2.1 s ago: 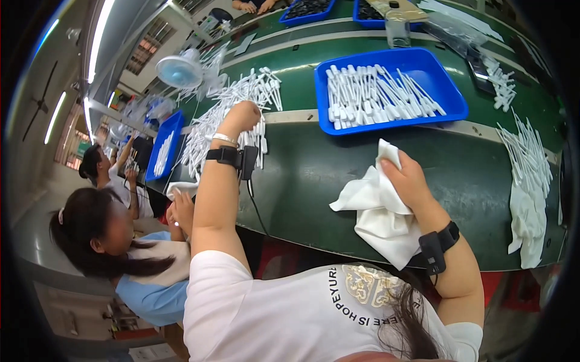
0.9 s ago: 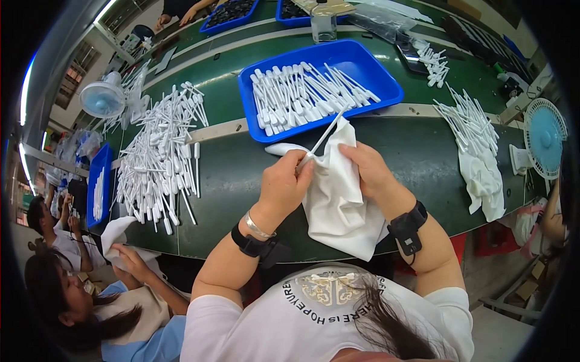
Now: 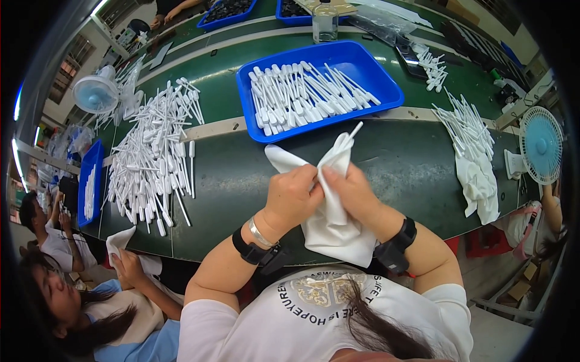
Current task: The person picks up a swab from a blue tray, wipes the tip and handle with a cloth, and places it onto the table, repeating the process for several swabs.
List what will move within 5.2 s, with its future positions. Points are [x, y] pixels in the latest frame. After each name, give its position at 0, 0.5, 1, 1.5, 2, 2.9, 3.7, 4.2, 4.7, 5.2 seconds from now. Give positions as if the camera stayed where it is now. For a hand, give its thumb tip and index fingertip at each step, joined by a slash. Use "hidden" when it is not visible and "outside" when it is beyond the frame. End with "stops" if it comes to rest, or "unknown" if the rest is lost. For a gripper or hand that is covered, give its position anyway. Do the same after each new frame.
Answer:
white cloth: [333, 206] [357, 184] [343, 194] [360, 184] [369, 177] [340, 202] [340, 202] [352, 186] [338, 193] [337, 204]
white plastic swab: [337, 152] [348, 167] [331, 161] [346, 169] [352, 156] [337, 148] [341, 149] [354, 153] [346, 150] [314, 168]
left hand: [319, 181]/[314, 180] [327, 183]/[329, 187] [316, 172]/[325, 180] [327, 179]/[334, 196] [329, 182]/[331, 189] [321, 177]/[316, 172] [327, 180]/[319, 176] [325, 172]/[329, 184] [317, 163]/[326, 167] [295, 155]/[303, 159]
right hand: [331, 165]/[322, 165] [378, 129]/[362, 125] [342, 155]/[326, 156] [358, 141]/[347, 141] [394, 119]/[385, 115] [331, 170]/[325, 158] [332, 161]/[327, 154] [357, 144]/[347, 139] [329, 168]/[322, 159] [319, 185]/[315, 178]

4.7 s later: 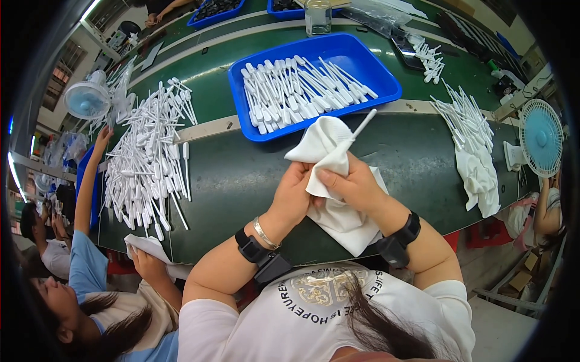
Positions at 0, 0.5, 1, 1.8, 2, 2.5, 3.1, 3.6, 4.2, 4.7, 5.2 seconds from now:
white cloth: [337, 192] [337, 203] [332, 196] [330, 212] [332, 202] [330, 201] [329, 209] [330, 207] [334, 190] [334, 200] [334, 209]
white plastic swab: [344, 147] [311, 167] [282, 158] [292, 165] [290, 154] [295, 137] hidden hidden hidden hidden hidden
white plastic swab: hidden hidden hidden hidden hidden hidden hidden hidden [275, 136] [335, 157] [329, 159]
left hand: [314, 161]/[324, 164] [292, 154]/[300, 158] [257, 142]/[266, 149] [267, 152]/[273, 157] [260, 152]/[267, 153] [283, 135]/[282, 136] [285, 73]/[287, 82] [178, 141]/[178, 144] [242, 147]/[236, 138] [310, 182]/[312, 175] [313, 191]/[309, 188]
right hand: [327, 166]/[320, 157] [318, 183]/[313, 177] [328, 171]/[323, 160] [314, 185]/[308, 177] [330, 159]/[320, 157] [325, 157]/[318, 164] [314, 171]/[310, 171] [319, 169]/[312, 170] [346, 139]/[330, 138] [335, 152]/[327, 150] [320, 167]/[320, 164]

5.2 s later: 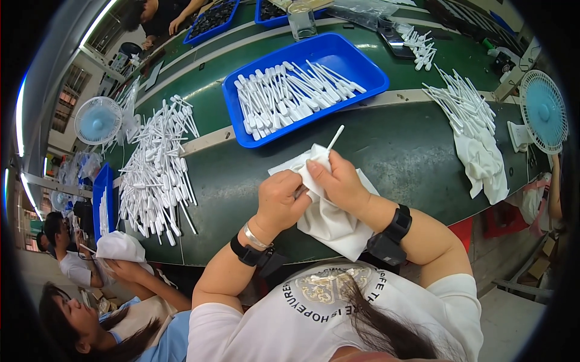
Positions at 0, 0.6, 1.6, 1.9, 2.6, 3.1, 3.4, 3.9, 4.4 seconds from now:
white cloth: [328, 206] [331, 208] [348, 177] [333, 202] [329, 202] [330, 210] [327, 208] [330, 190] [328, 199]
white plastic swab: [319, 158] [320, 158] [325, 165] [316, 145] [252, 164] [279, 178] [271, 174] [282, 119] hidden
left hand: [306, 191]/[302, 188] [308, 190]/[302, 190] [300, 184]/[305, 186] [302, 174]/[309, 176] [242, 155]/[248, 158] [272, 169]/[277, 172] [261, 176]/[264, 175] [293, 114]/[299, 106] [266, 89]/[268, 89]
right hand: [310, 167]/[311, 163] [313, 162]/[309, 159] [352, 121]/[345, 118] [313, 162]/[308, 166] [307, 189]/[308, 179] [299, 193]/[299, 185] [307, 175]/[303, 172] [325, 137]/[317, 144] [321, 148]/[313, 146]

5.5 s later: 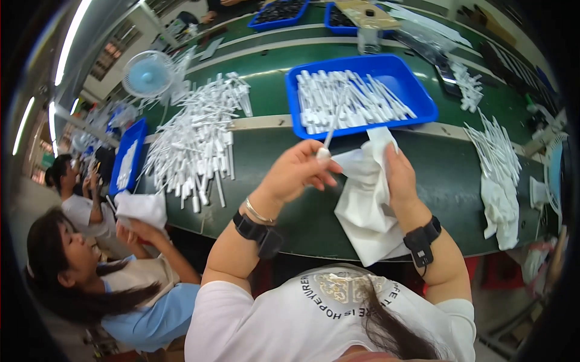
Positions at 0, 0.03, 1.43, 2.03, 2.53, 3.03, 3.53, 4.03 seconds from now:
white cloth: [370, 199] [369, 199] [374, 196] [385, 192] [367, 209] [363, 215] [365, 214] [361, 218]
white plastic swab: [332, 131] [344, 136] [370, 175] [381, 173] [370, 154] [339, 167] [315, 153] [335, 165]
left hand: [317, 152]/[322, 149] [336, 161]/[341, 157] [363, 198]/[357, 193] [363, 193]/[362, 195] [356, 173]/[360, 176] [328, 151]/[335, 158] [291, 135]/[300, 141] [322, 149]/[328, 158]
right hand: [387, 147]/[375, 143] [391, 145]/[378, 140] [385, 149]/[377, 146] [400, 142]/[393, 136] [362, 168]/[354, 172] [348, 194]/[346, 191] [356, 186]/[359, 184] [344, 182]/[344, 176]

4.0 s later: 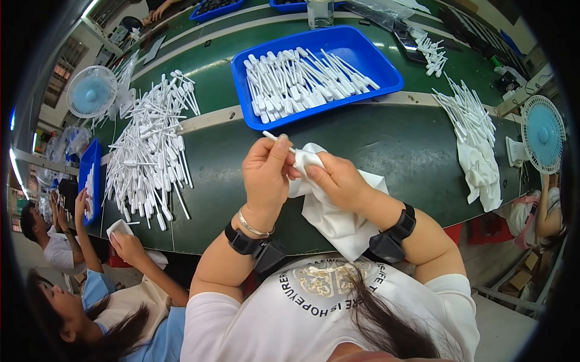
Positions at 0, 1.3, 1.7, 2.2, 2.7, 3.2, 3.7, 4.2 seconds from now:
white cloth: [335, 206] [333, 204] [333, 202] [328, 203] [340, 187] [341, 196] [339, 203] [340, 201]
left hand: [279, 139]/[288, 148] [315, 78]/[316, 73] [182, 155]/[177, 160] [200, 179]/[198, 188] [322, 174]/[326, 177] [327, 183]/[332, 190] [322, 181]/[326, 183] [316, 169]/[326, 180]
right hand: [310, 171]/[309, 164] [323, 157]/[314, 164] [323, 155]/[312, 162] [323, 156]/[313, 162] [353, 130]/[337, 127] [332, 153]/[315, 152] [318, 169]/[327, 164] [324, 157]/[313, 150]

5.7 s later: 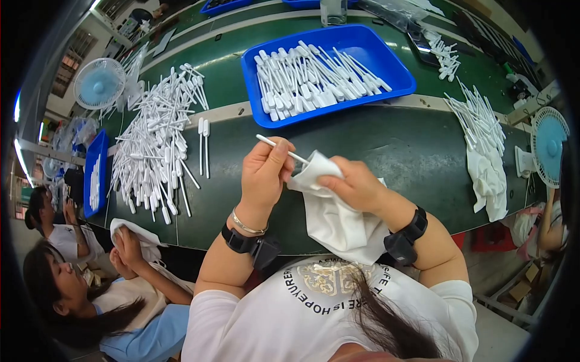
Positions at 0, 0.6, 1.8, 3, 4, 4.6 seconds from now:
pair of white plastic swabs: [204, 147] [204, 147] [204, 147] hidden [207, 155] [221, 146]
left hand: [281, 142]/[291, 146] [287, 150]/[294, 154] [276, 145]/[284, 148] [285, 71]/[293, 64] [203, 136]/[208, 129] [203, 152]/[208, 143]
right hand: [320, 185]/[321, 174] [316, 180]/[314, 169] [330, 159]/[319, 164] [330, 155]/[326, 158] stops

